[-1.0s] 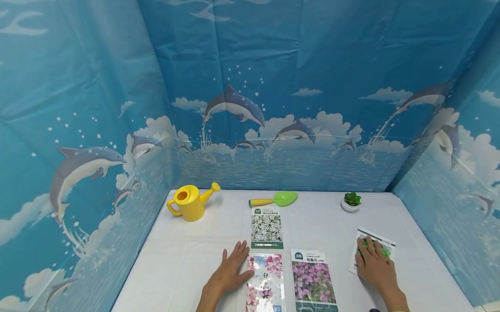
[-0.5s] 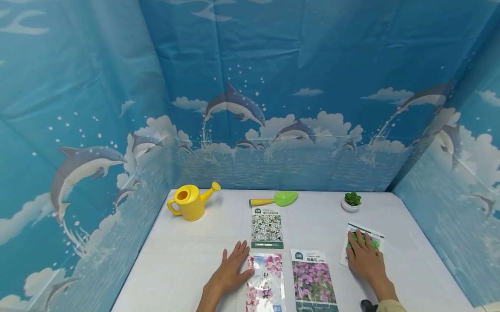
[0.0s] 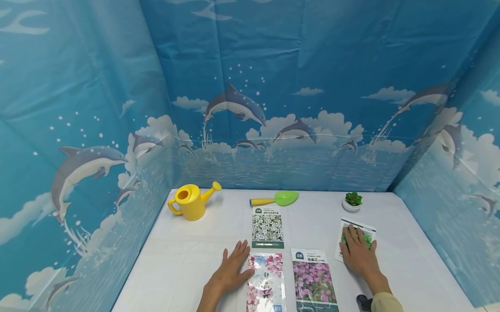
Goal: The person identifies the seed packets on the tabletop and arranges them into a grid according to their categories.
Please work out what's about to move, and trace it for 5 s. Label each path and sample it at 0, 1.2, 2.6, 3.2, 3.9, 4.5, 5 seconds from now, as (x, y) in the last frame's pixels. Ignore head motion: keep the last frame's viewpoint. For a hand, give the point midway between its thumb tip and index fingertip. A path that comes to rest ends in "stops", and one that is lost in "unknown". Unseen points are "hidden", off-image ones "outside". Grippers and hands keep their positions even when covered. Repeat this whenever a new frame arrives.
white seed packet with green leaves: (356, 243) (339, 230) (325, 225) (319, 224) (312, 225) (307, 226) (304, 226)
right hand: (350, 235) (334, 225) (320, 221) (315, 220) (308, 220) (303, 221) (301, 222)

